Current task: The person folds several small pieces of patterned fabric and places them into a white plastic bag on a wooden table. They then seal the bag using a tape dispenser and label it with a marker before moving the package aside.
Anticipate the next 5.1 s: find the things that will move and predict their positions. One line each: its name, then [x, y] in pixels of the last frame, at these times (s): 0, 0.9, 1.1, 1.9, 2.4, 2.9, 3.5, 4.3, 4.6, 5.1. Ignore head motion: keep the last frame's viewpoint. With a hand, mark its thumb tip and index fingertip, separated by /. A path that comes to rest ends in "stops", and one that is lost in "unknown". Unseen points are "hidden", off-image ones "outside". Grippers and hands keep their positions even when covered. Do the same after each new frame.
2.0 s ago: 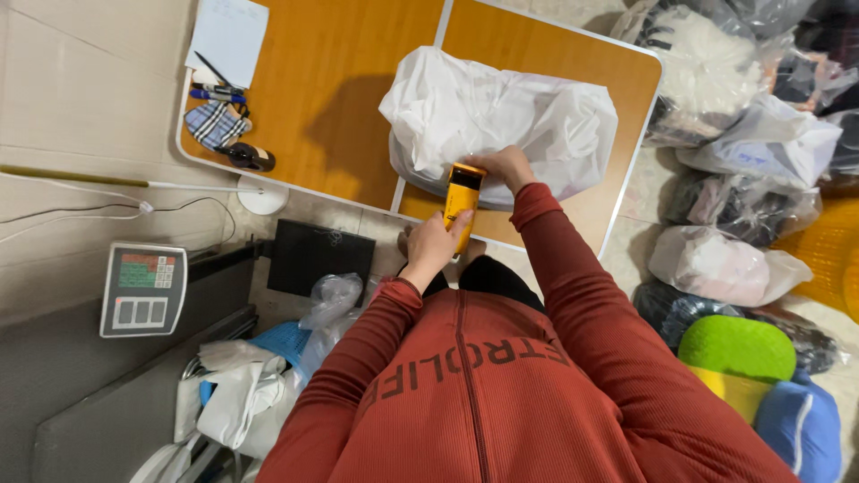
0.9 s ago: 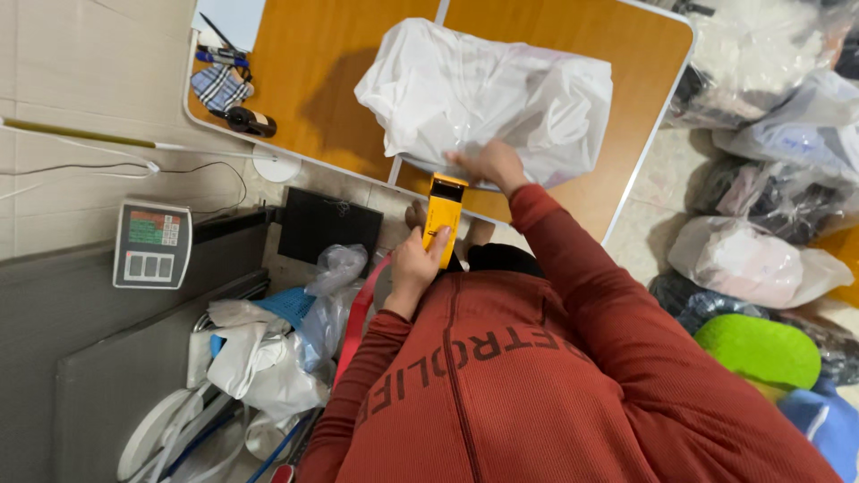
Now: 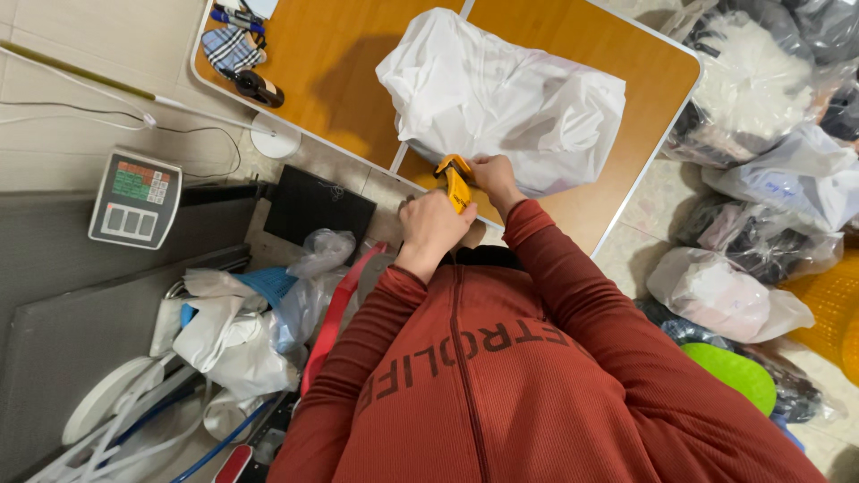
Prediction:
yellow tape dispenser: [455, 184] [431, 201] [434, 204] [458, 142] [484, 121] [484, 139] [494, 132] [514, 157] [507, 159] [508, 170]
left hand: [474, 207]/[445, 210] [442, 214]/[410, 228] [443, 216]/[411, 231] [460, 153]/[423, 160] [484, 126]/[466, 141] [487, 144]/[466, 163] [495, 147]/[482, 156] [518, 182]/[497, 184] [510, 181]/[492, 183] [509, 196]/[493, 191]
right hand: [465, 160]/[468, 169] [454, 164]/[461, 173] [459, 162]/[469, 182] [634, 129]/[628, 121] [564, 124]/[601, 83] [576, 83]/[572, 77] [545, 97]/[539, 95] [581, 48]/[574, 56] [555, 55]/[555, 56] [550, 77]/[581, 35]

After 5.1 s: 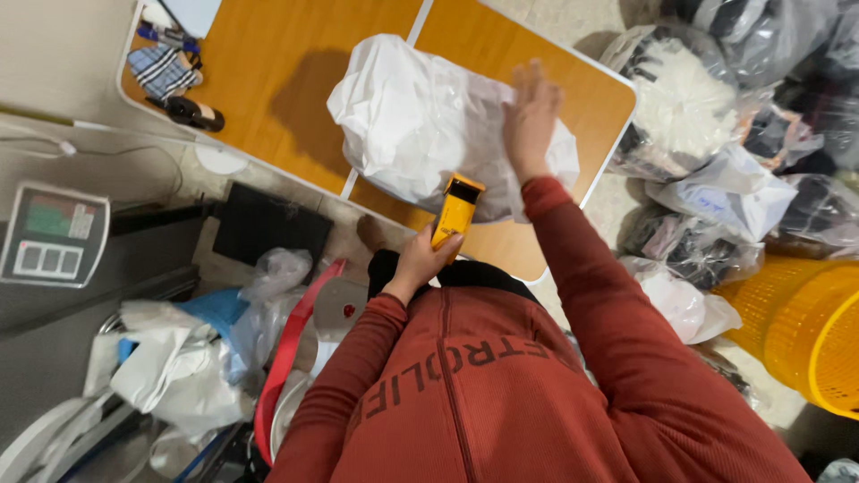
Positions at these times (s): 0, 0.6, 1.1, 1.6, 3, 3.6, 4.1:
yellow tape dispenser: [456, 212] [459, 216] [463, 210] [464, 211] [464, 206] [412, 235] [332, 189]
left hand: [458, 238]/[443, 230] [459, 241]/[444, 232] [459, 234]/[446, 237] [460, 236]/[443, 240] [472, 237]/[448, 240] [416, 257]/[389, 269] [312, 181]/[291, 200]
right hand: [495, 120]/[522, 83] [502, 137]/[513, 134] [480, 168]/[488, 192] [485, 180]/[484, 191] [478, 188]/[475, 191] [469, 182]/[474, 200] [467, 165]/[471, 178]

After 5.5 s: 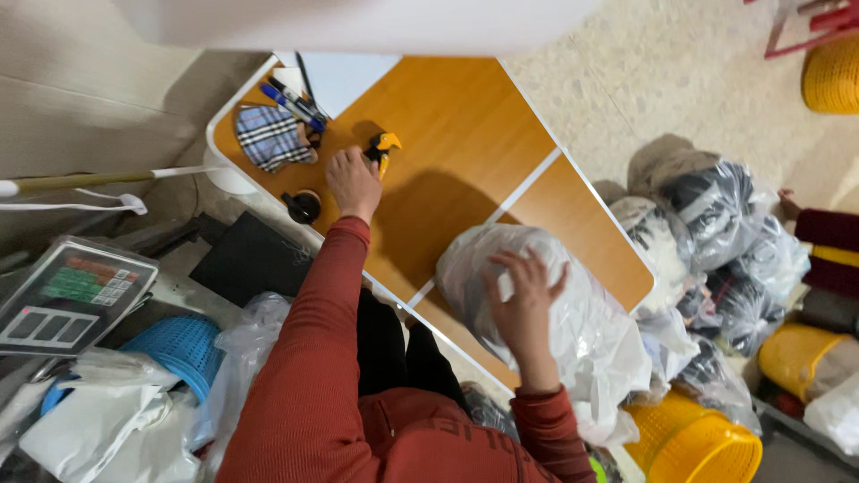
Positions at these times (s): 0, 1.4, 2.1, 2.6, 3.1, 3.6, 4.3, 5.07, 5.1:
yellow tape dispenser: [380, 153] [348, 169] stops
black marker: [298, 102] [455, 254] [558, 420] [545, 420] [555, 422] [642, 455] [633, 380] [636, 351] [637, 351]
left hand: [375, 164]/[359, 154] [476, 280]/[473, 261] [537, 446]/[527, 431] [534, 455]/[532, 437] [563, 459]/[557, 439] [551, 423]/[556, 415] [563, 367]/[589, 349] [573, 355]/[605, 324] [572, 354]/[605, 324]
right hand: [485, 277]/[493, 261] [459, 283]/[498, 244] [567, 443]/[550, 417] [553, 429]/[532, 411] [565, 432]/[548, 415] [656, 466]/[649, 446] [643, 383]/[655, 381] [652, 343]/[656, 353] [652, 342]/[657, 352]

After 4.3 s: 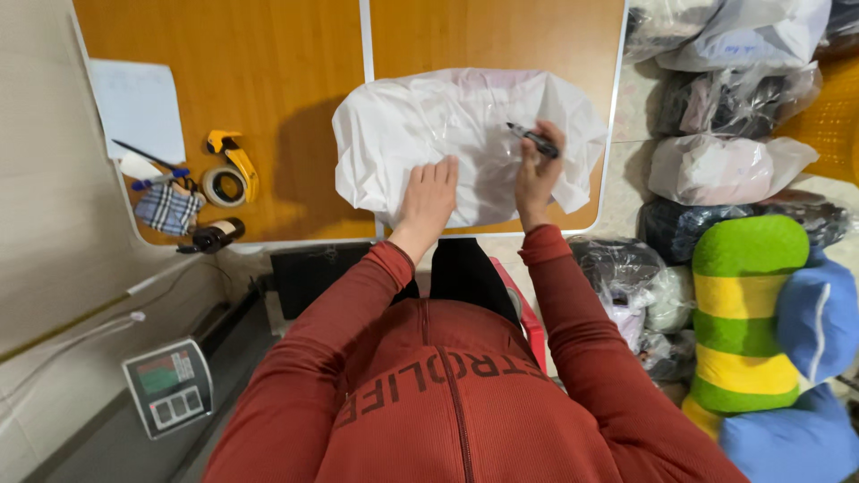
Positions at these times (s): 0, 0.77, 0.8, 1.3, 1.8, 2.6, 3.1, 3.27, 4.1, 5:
black marker: [534, 138] [518, 100] [518, 99] [511, 95] [516, 93] [527, 98] [543, 95] [545, 94] [558, 91] [552, 107]
left hand: [446, 191]/[451, 155] [457, 170]/[446, 115] [455, 169]/[446, 115] [452, 171]/[444, 117] [476, 158]/[471, 111] stops
right hand: [525, 137]/[540, 122] [499, 88]/[517, 92] [499, 86]/[517, 90] [492, 76]/[506, 88] [498, 75]/[511, 88] [508, 85]/[519, 92] [523, 80]/[533, 87] [530, 76]/[540, 85] [540, 78]/[550, 88] [541, 96]/[549, 98]

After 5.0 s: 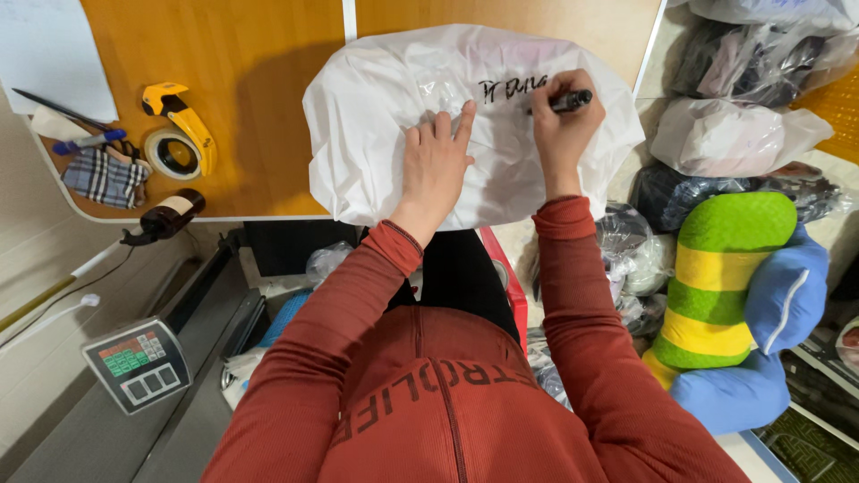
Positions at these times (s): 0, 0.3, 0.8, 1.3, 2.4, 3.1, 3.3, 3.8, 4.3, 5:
black marker: [562, 102] [620, 122] [508, 162] [427, 197] [393, 193] [359, 194] [302, 165] [186, 150] [86, 154] [107, 135]
left hand: [470, 158]/[470, 100] [453, 162]/[468, 110] [406, 220]/[390, 182] [334, 255]/[326, 233] [382, 311]/[388, 297] [383, 310]/[403, 303] [310, 280]/[337, 257] [158, 169]/[173, 165] outside/[5, 166] [143, 104]/[149, 94]
right hand: [551, 85]/[560, 91] [615, 87]/[626, 109] [492, 187]/[509, 180] [398, 239]/[411, 233] [359, 295]/[365, 281] [352, 304]/[339, 285] [338, 288]/[322, 241] [289, 260]/[279, 224] [280, 247]/[278, 216] [272, 247]/[268, 216]

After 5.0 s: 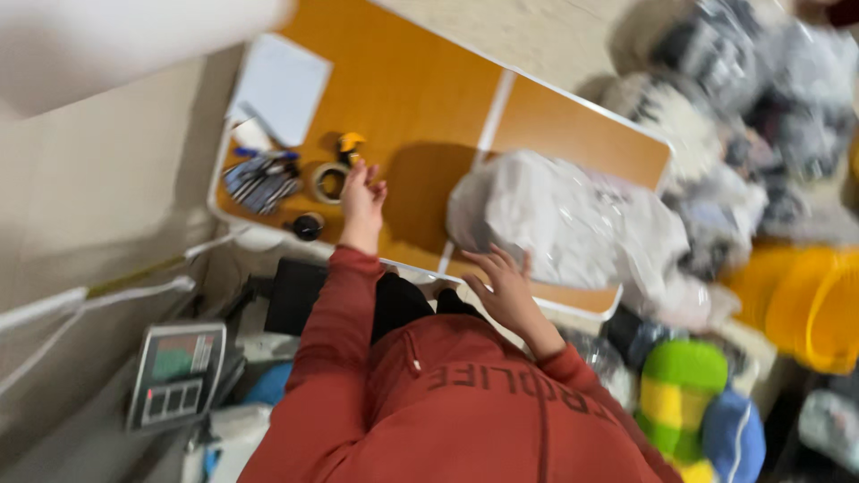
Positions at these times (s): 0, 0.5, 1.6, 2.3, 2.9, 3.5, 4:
white plastic bag package: [557, 221] [557, 221] [594, 221] [606, 234] [596, 230] [581, 223] [589, 237]
left hand: [359, 163]/[362, 160] [504, 231]/[501, 217] [584, 268]/[562, 240] [631, 260]/[620, 243] [595, 277]/[607, 249] [557, 249]/[573, 231] [590, 259]/[604, 250]
right hand: [466, 277]/[465, 255] [542, 266]/[559, 246] [715, 293]/[730, 287] [708, 293]/[760, 270] [621, 261]/[624, 252] [701, 284]/[710, 267] [721, 286]/[724, 282]

